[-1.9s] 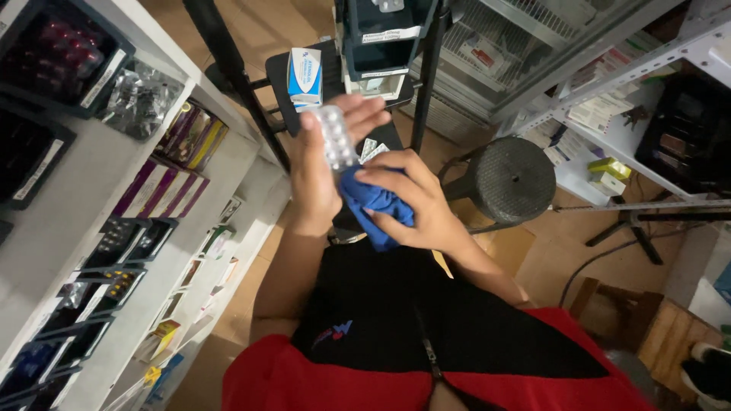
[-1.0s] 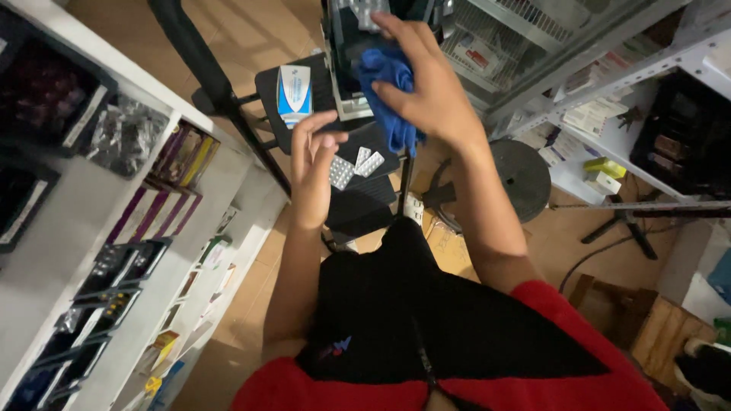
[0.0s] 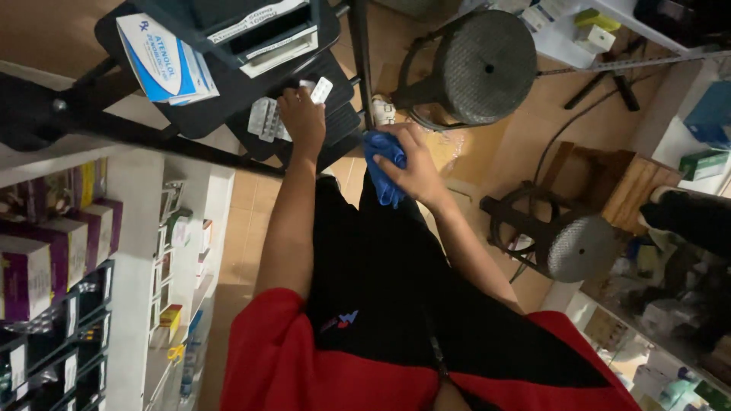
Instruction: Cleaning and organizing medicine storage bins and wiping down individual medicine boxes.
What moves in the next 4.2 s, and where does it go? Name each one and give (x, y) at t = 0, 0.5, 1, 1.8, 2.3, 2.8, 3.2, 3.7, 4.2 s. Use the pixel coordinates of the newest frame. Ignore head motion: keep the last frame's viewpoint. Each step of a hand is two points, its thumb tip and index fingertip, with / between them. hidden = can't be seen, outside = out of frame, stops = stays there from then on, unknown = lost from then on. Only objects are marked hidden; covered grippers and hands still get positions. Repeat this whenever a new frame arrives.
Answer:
blue cloth: (385, 166) (374, 133) (399, 118) (348, 174) (292, 337) outside outside outside outside
small silver blister pack: (306, 88) (356, 118) (384, 190) hidden hidden outside outside outside outside
left hand: (323, 108)/(307, 93) (352, 133)/(357, 113) (363, 161)/(365, 132) (329, 195)/(314, 176) (266, 356)/(242, 322) outside outside outside outside
right hand: (374, 159)/(379, 129) (365, 140)/(379, 103) (391, 113)/(405, 81) (339, 178)/(343, 138) (301, 357)/(270, 313) outside outside outside outside/(179, 403)

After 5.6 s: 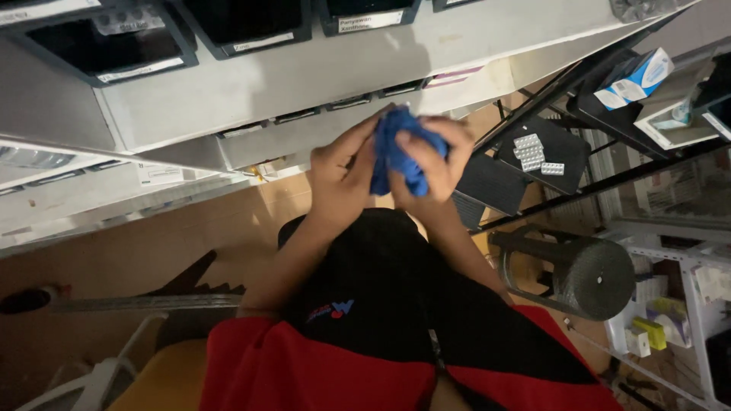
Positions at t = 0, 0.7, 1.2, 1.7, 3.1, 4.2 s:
blue cloth: (404, 151) (421, 136) (407, 140) (384, 158) (414, 145) (418, 140)
small silver blister pack: hidden (371, 142) (349, 146) hidden hidden hidden
left hand: (374, 139)/(382, 114) (357, 145)/(360, 117) (336, 149)/(341, 123) (343, 151)/(347, 109) (374, 146)/(387, 109) (376, 132)/(405, 124)
right hand: (391, 160)/(400, 134) (406, 143)/(426, 118) (392, 149)/(417, 115) (366, 170)/(391, 137) (398, 155)/(416, 121) (410, 142)/(417, 120)

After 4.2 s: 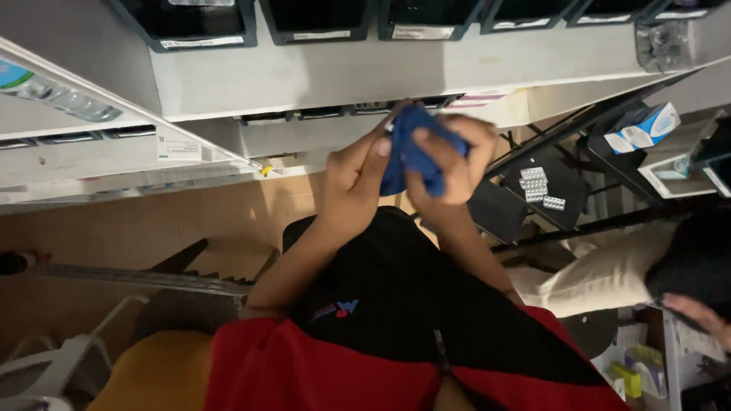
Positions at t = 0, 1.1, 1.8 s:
blue cloth: (417, 148) (422, 161) (438, 214)
left hand: (375, 138)/(404, 132) (399, 147)/(419, 123) (448, 117)/(471, 95)
right hand: (409, 149)/(417, 128) (413, 165)/(446, 130) (432, 213)/(434, 166)

